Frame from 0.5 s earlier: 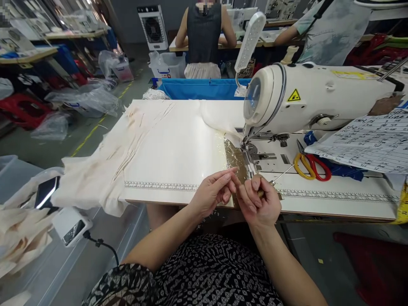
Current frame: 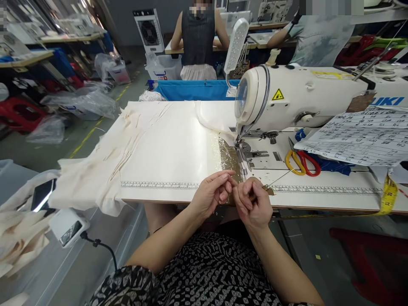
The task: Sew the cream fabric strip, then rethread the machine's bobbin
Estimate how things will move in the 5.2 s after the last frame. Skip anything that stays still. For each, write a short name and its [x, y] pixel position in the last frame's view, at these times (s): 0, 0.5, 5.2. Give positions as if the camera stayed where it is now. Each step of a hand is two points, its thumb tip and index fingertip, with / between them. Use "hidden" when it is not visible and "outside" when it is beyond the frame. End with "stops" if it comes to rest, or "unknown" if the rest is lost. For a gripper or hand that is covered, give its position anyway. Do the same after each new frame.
wooden-handled awl: [266, 186] [279, 196] hidden
left hand: [231, 175]/[235, 174] [236, 184]/[238, 178] [140, 120]/[135, 113]
right hand: [254, 180]/[246, 196] [265, 189]/[261, 205] unknown

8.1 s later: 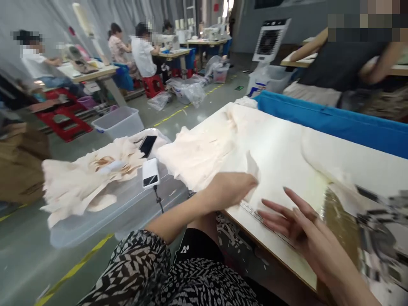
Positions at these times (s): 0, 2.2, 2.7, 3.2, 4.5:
cream fabric strip: [251, 174] outside outside outside [364, 292]
left hand: [250, 179]/[252, 183] [358, 254]/[361, 229] [357, 253]/[361, 240] [357, 253]/[362, 241] [353, 240]/[358, 236]

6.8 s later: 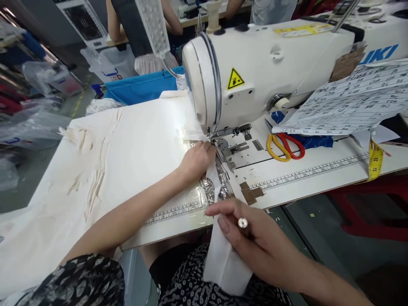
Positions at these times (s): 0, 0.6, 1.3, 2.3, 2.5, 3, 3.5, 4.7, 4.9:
cream fabric strip: [215, 180] [214, 175] [213, 164] [215, 165] [218, 166] [228, 185] [229, 185] stops
wooden-handled awl: [243, 224] [234, 208] hidden hidden hidden [262, 238] [264, 238] [253, 215] [252, 213]
left hand: [209, 152]/[212, 153] [210, 152]/[212, 154] [210, 151]/[211, 152] [211, 151]/[210, 153] [210, 155]/[213, 156] [211, 162]/[217, 160] [210, 169]/[219, 159] [207, 160]/[214, 155] [205, 160]/[217, 158]
right hand: [221, 214]/[204, 210] [242, 215]/[226, 200] [228, 171]/[223, 164] [227, 170]/[224, 164] [231, 173]/[227, 167] [257, 239]/[248, 238] [257, 238]/[247, 236] [245, 216]/[238, 209] [244, 211]/[237, 206]

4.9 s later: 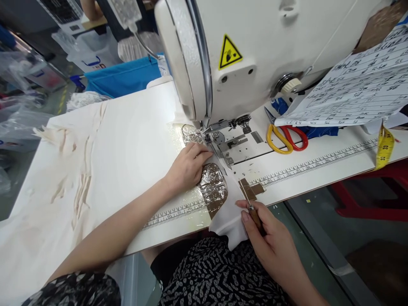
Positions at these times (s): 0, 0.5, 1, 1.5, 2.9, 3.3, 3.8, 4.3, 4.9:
cream fabric strip: [229, 185] [223, 183] [219, 180] [212, 179] [195, 177] [181, 171] [179, 164] [163, 167] [167, 165]
wooden-handled awl: [252, 212] [245, 197] [237, 187] [229, 179] [254, 154] [240, 157] [244, 161] stops
small metal thread snips: hidden hidden hidden hidden hidden hidden [256, 135] [201, 166] [167, 159]
left hand: [200, 158]/[213, 154] [200, 156]/[212, 154] [201, 158]/[212, 155] [204, 156]/[209, 150] [185, 164]/[190, 168] [164, 170]/[174, 168] [155, 147]/[143, 134] [135, 175]/[133, 160] [134, 157]/[137, 146]
right hand: [244, 212]/[236, 205] [240, 200]/[233, 194] [233, 189]/[227, 182] [227, 182]/[220, 176] [254, 159]/[254, 146] [241, 163]/[240, 151] [252, 138]/[257, 142] [209, 173]/[211, 172] [168, 160]/[174, 165]

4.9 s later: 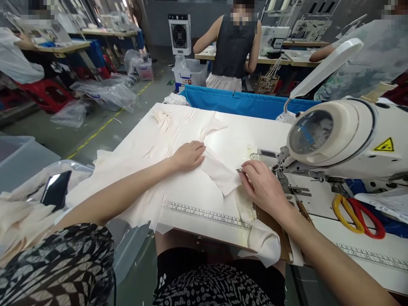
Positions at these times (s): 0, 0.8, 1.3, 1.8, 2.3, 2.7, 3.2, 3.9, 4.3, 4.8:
cream fabric strip: [221, 174] [210, 166] [209, 165] [211, 167] stops
small metal thread snips: [241, 172] [204, 144] [203, 144] [209, 148] [207, 147] [206, 147] [216, 151] [206, 148] [211, 147] [214, 150]
right hand: [243, 174]/[243, 179] [204, 145]/[203, 146] [204, 144]/[202, 145] [209, 148]/[208, 151] [209, 149]/[206, 148] [208, 149]/[205, 148] [218, 152]/[215, 152] [209, 149]/[205, 148] [214, 148]/[210, 150] [216, 150]/[213, 151]

